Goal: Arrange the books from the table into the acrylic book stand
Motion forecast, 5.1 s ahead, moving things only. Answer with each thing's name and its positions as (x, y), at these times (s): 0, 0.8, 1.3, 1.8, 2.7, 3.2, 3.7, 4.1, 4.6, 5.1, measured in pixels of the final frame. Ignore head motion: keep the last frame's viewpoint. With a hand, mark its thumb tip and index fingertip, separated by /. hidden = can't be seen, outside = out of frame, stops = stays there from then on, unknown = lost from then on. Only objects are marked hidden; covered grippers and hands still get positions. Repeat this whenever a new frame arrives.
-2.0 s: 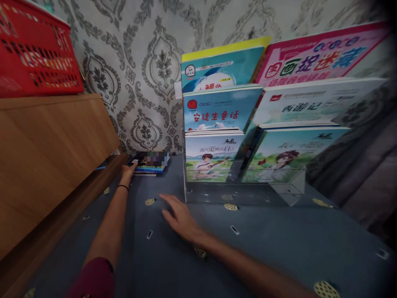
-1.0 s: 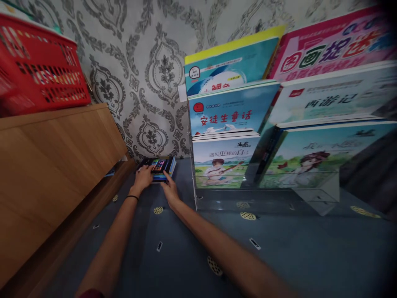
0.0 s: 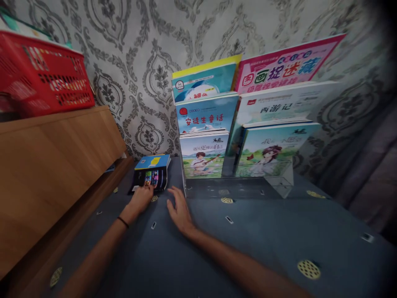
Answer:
dark navy military sports book: (150, 180) (184, 268) (192, 276) (204, 285) (202, 286) (208, 291) (210, 290) (206, 217) (203, 212) (199, 255)
left hand: (147, 191)/(151, 188) (147, 291)/(173, 275) (149, 295)/(178, 283) outside/(201, 271) (199, 229)/(205, 220) (202, 233)/(204, 232) (201, 225)/(204, 238) (173, 206)/(191, 208) (201, 233)/(198, 213) (191, 223)/(189, 223)
right hand: (169, 202)/(165, 191) (153, 268)/(144, 253) (178, 241)/(171, 220) (212, 257)/(206, 229) outside unknown

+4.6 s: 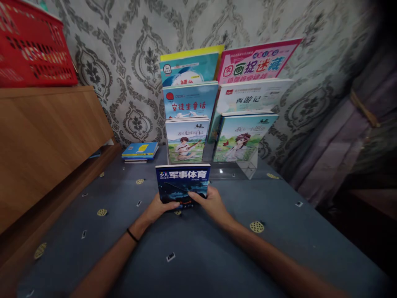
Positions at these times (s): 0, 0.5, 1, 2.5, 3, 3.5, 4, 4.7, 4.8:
dark navy military sports book: (183, 186) (177, 218) (183, 225) (182, 224) (182, 225) (178, 224) (180, 222) stops
left hand: (180, 202)/(180, 189) (172, 196)/(171, 198) (173, 201)/(177, 197) (210, 224)/(217, 216) (197, 230)/(209, 231) (170, 188)/(174, 189) (171, 200)/(175, 205) (173, 206)/(177, 207) (173, 206)/(177, 207)
right hand: (187, 191)/(187, 190) (186, 221)/(182, 237) (174, 233)/(166, 225) (199, 197)/(190, 190) (197, 202)/(190, 191) (173, 217)/(172, 201) (149, 233)/(143, 223) (187, 282)/(172, 249) (199, 270)/(184, 237)

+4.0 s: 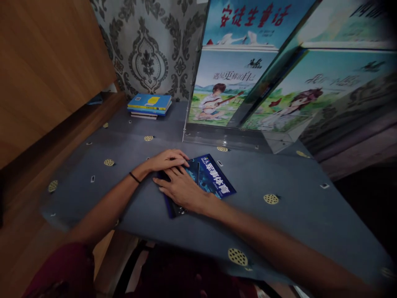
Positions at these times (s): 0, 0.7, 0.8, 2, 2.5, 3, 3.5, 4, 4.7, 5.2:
dark navy military sports book: (194, 184) (196, 185) (196, 186) (203, 184) (204, 177) (208, 175) (223, 169) (209, 181) stops
left hand: (186, 161)/(189, 167) (186, 168)/(190, 169) (186, 168)/(190, 169) (200, 153)/(190, 159) (200, 163)/(205, 156) (200, 160)/(195, 141) (194, 173)/(203, 172) (179, 183)/(198, 187) (178, 183)/(196, 186) (176, 182)/(194, 186)
right hand: (159, 188)/(153, 179) (195, 232)/(182, 205) (207, 224)/(196, 197) (229, 179)/(221, 166) (222, 158)/(219, 164) (233, 168)/(225, 165) (256, 177)/(240, 174) (195, 169)/(183, 158) (227, 178)/(216, 162) (216, 238)/(198, 216)

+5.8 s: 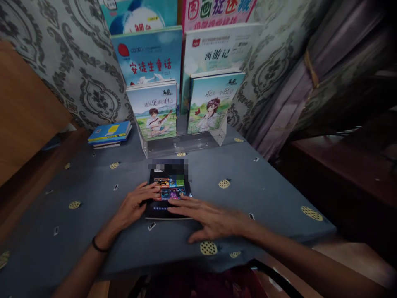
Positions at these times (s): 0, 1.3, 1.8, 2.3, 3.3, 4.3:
dark navy military sports book: (169, 189) (162, 147) (171, 127) (197, 106) (208, 119) (212, 122)
left hand: (145, 200)/(160, 196) (148, 142)/(154, 146) (154, 126)/(159, 132) unknown
right hand: (188, 243)/(166, 209) (180, 151)/(173, 152) (196, 123)/(194, 126) (222, 101)/(219, 102) (228, 118)/(226, 114) (227, 121)/(225, 126)

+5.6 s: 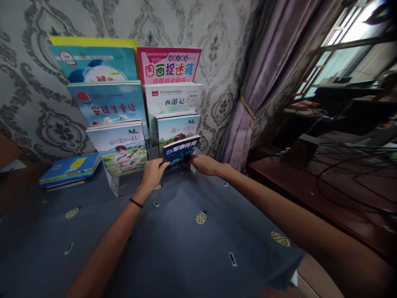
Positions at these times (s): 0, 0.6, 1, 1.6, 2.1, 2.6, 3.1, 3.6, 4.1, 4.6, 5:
left hand: (169, 162)/(163, 171) (169, 162)/(165, 171) (168, 162)/(166, 168) (167, 160)/(159, 168) (166, 160)/(160, 169) (164, 161)/(158, 168) (148, 186)/(146, 190) (110, 193)/(110, 201) (74, 187)/(78, 187) (87, 169)/(89, 165) (84, 169)/(91, 168)
right hand: (194, 165)/(188, 166) (202, 163)/(191, 164) (201, 164)/(192, 164) (202, 162)/(194, 157) (201, 161)/(193, 156) (200, 163)/(191, 157) (166, 207)/(157, 202) (114, 241)/(104, 237) (116, 236)/(105, 238) stops

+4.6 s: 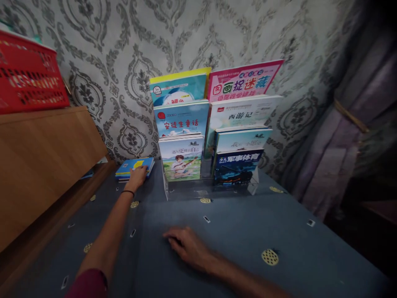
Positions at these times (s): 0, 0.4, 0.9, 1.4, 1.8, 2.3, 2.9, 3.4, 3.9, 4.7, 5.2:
blue book with yellow cover patch: (135, 166) (135, 167) (135, 169) (130, 192) (144, 240) (147, 252) (150, 254) (160, 248) (156, 249) (153, 249) (159, 270)
left hand: (146, 171)/(147, 168) (144, 171)/(148, 171) (139, 180)/(144, 176) (137, 209)/(143, 202) (168, 256)/(167, 245) (146, 230)/(149, 218) (141, 230)/(145, 222) (146, 229)/(157, 221) (154, 231)/(161, 219) (127, 235)/(125, 224) (153, 290)/(156, 273)
right hand: (170, 240)/(160, 239) (171, 241)/(161, 240) (170, 240)/(160, 238) (169, 240)/(159, 238) (175, 226)/(164, 222) (163, 238)/(159, 237) (148, 231)/(154, 212) (169, 233)/(168, 216) (171, 232)/(168, 217) (170, 231)/(168, 217) (185, 250)/(191, 255)

